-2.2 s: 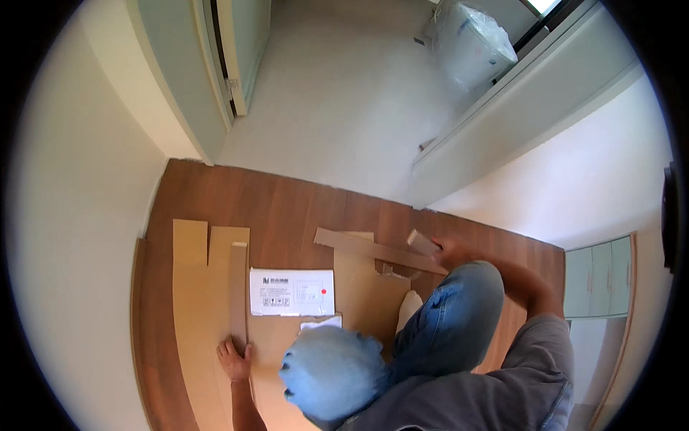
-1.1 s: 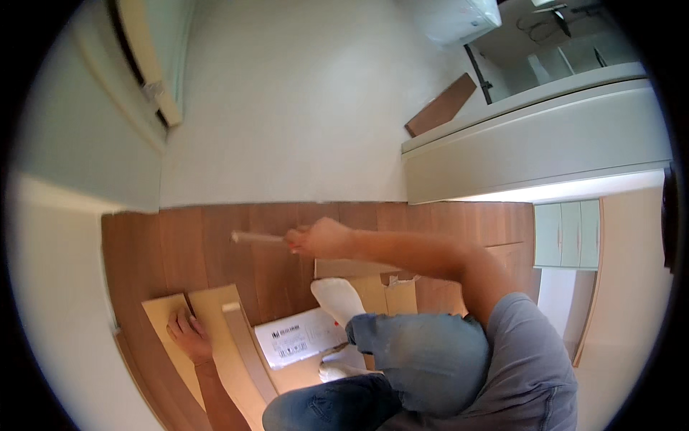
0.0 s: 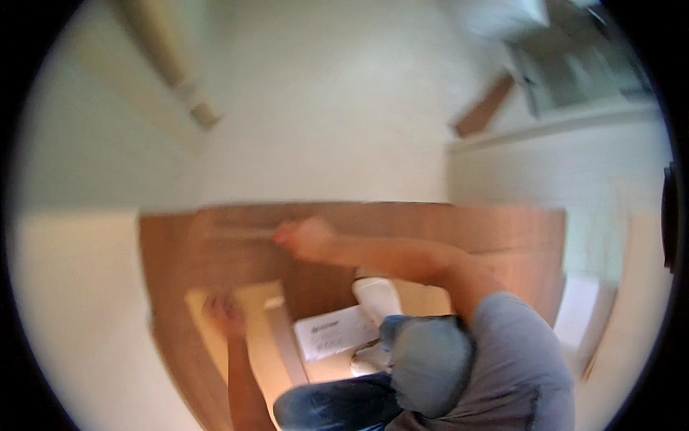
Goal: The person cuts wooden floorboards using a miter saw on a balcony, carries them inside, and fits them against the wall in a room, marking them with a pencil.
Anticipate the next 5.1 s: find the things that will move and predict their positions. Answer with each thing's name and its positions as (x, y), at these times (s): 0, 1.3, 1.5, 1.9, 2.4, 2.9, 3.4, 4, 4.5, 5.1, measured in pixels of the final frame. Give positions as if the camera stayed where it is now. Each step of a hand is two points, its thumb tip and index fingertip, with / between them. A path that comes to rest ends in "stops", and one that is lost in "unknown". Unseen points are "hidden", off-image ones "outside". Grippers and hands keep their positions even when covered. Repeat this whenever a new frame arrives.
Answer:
short wooden skirting piece: (245, 233) (161, 200) (170, 197) stops
red pencil: (280, 236) (193, 200) (205, 205) (352, 146) (395, 141) (376, 145) (380, 146) (381, 147) hidden hidden
wide brown floorboard: (484, 106) (484, 106) (484, 106) (484, 106) (484, 106) (505, 98) (506, 107) (496, 93) (430, 105) (403, 130)
left hand: (230, 305)/(222, 296) (234, 296)/(226, 289) (232, 295)/(223, 288) (225, 300)/(217, 290) (276, 236)/(272, 229) (456, 146)/(449, 136) (461, 146)/(450, 130) (438, 112)/(430, 109) (342, 119)/(324, 141) (331, 221)/(328, 251)
right hand: (284, 241)/(283, 237) (190, 202)/(206, 204) (202, 209)/(219, 209) (354, 150)/(358, 150) (399, 148)/(401, 147) (382, 151)/(383, 153) (384, 151)/(382, 149) (386, 151)/(386, 146) (384, 152)/(382, 153) (390, 149)/(391, 145)

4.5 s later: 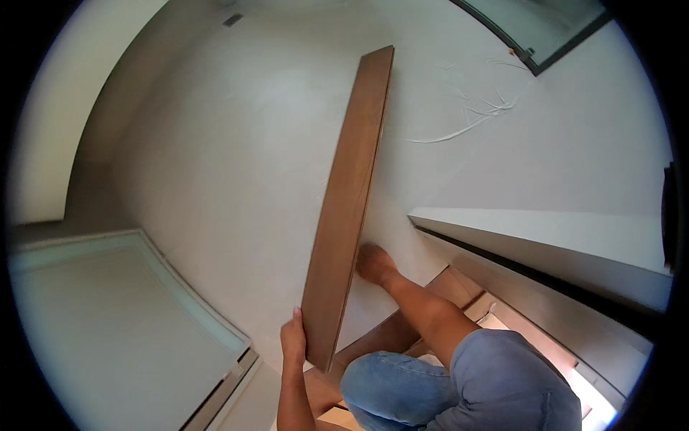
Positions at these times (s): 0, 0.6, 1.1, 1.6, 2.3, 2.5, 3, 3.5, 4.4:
red pencil: hidden hidden (348, 264) (378, 372) (361, 391) hidden hidden hidden (357, 372)
wide brown floorboard: (346, 205) (343, 283) (350, 370) (386, 411) (397, 424) (412, 429) (406, 426) (408, 425) (396, 421)
left hand: (299, 308)/(307, 321) (347, 390)/(357, 405) outside outside (434, 426)/(443, 422) (423, 429)/(435, 427) outside (427, 413)/(422, 423) (439, 416)/(434, 420)
right hand: (358, 260)/(359, 257) (360, 254)/(357, 250) (346, 259)/(342, 257) (373, 381)/(382, 375) (361, 399)/(350, 392) (354, 391)/(343, 381) (347, 389)/(337, 379) (358, 387)/(344, 384) (358, 378)/(350, 374)

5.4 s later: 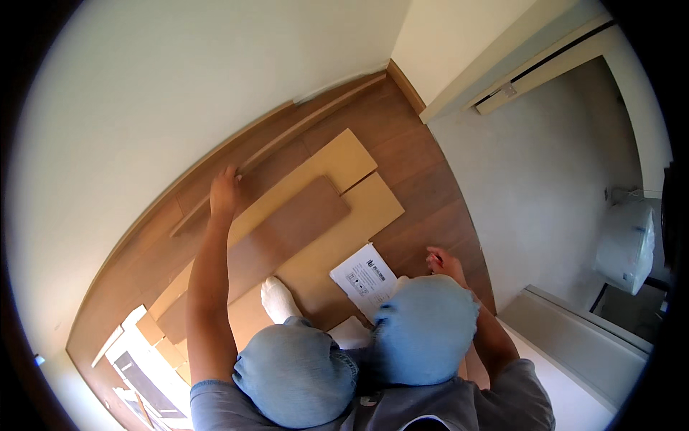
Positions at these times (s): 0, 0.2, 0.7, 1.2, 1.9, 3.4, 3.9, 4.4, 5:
red pencil: (435, 256) (453, 281) (464, 254) (384, 218) (416, 125) (320, 84) (321, 81) (329, 101) (327, 97)
medium wooden skirting strip: (269, 148) (275, 132) (262, 135) (273, 130) (279, 126) (265, 130) (261, 125) (266, 122) (266, 122)
long wooden skirting strip: (153, 203) (153, 203) (153, 203) (153, 203) (153, 203) (153, 203) (153, 203) (170, 203) (173, 203)
long wooden skirting strip: hidden (447, 281) (463, 292) stops
left hand: (238, 179)/(235, 172) (248, 156)/(246, 151) (250, 148)/(247, 139) (188, 203)/(178, 206) (190, 208)/(177, 203) (195, 208)/(181, 200) (191, 197)/(179, 187) (174, 208)/(164, 206) (180, 196)/(169, 195)
right hand: (432, 260)/(431, 250) (446, 286)/(447, 277) (466, 253)/(463, 243) (395, 213)/(394, 205) (413, 127)/(424, 135) (312, 87)/(317, 87) (309, 83)/(317, 80) (316, 108)/(324, 98) (317, 103)/(326, 96)

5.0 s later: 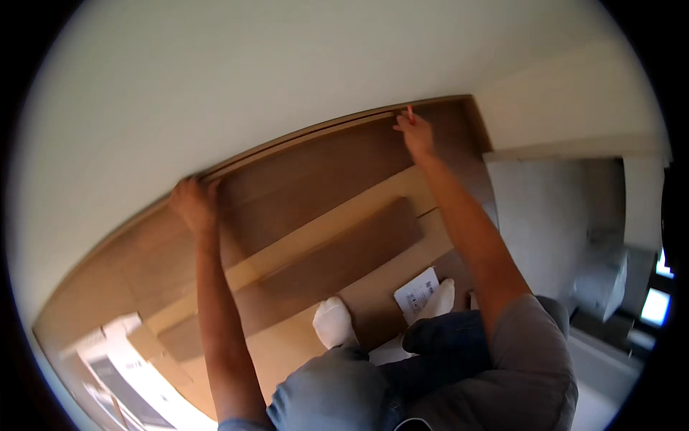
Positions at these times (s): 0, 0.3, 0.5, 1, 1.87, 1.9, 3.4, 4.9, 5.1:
red pencil: (410, 114) (437, 110) (433, 111) (430, 111) (471, 121) (470, 121) hidden (414, 119) (409, 116)
medium wooden skirting strip: (339, 120) (356, 118) (351, 119) (357, 118) (330, 120) stops
long wooden skirting strip: (188, 185) (189, 184) (185, 183) (184, 184) (188, 191) (187, 190) (163, 184) (161, 188) (159, 192)
left hand: (211, 182)/(196, 177) (212, 181)/(197, 178) (212, 180)/(197, 176) (212, 176)/(197, 177) (208, 179)/(197, 181) (208, 180)/(197, 182) (178, 182)/(143, 203) stops
right hand: (401, 118)/(405, 112) (424, 108)/(438, 107) (422, 106)/(439, 109) (419, 104)/(434, 108) (463, 121)/(464, 122) (461, 118)/(461, 118) (412, 123)/(415, 109) (400, 124)/(405, 114) (399, 116)/(408, 105)

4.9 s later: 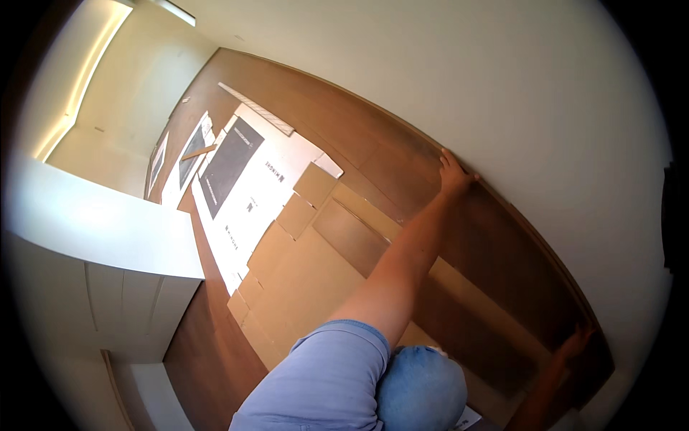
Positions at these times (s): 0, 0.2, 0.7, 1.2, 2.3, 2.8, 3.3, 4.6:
red pencil: (588, 333) (588, 327) (593, 329) hidden (513, 227) (514, 228) (516, 226) outside
long wooden skirting strip: (444, 150) (439, 151) (445, 146) (453, 141) (460, 164) (460, 163) (460, 163) (470, 163)
left hand: (478, 176)/(440, 148) (479, 175)/(441, 147) (480, 173)/(443, 145) (484, 171)/(447, 142) (476, 175)/(439, 149) (477, 176)/(440, 148) (478, 174)/(440, 148) (469, 171)/(470, 163)
right hand: (581, 325)/(588, 323) (586, 320)/(595, 321) (586, 320)/(596, 321) (583, 327)/(591, 324) (510, 214)/(514, 212) (510, 214)/(515, 213) (512, 215)/(514, 216) outside

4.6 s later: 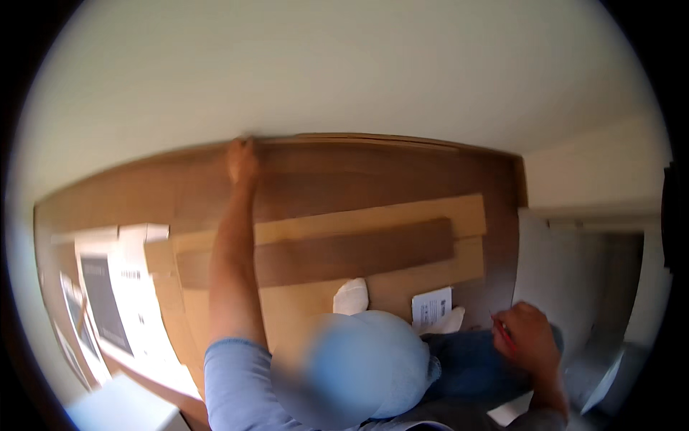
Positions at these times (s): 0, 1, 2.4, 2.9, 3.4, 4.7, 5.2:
red pencil: (505, 335) (560, 266) hidden hidden hidden hidden hidden
long wooden skirting strip: (245, 141) (399, 248) hidden hidden hidden hidden hidden
left hand: (249, 147)/(246, 142) (279, 240)/(267, 232) unknown
right hand: (496, 333)/(497, 319) (552, 274)/(561, 257) unknown

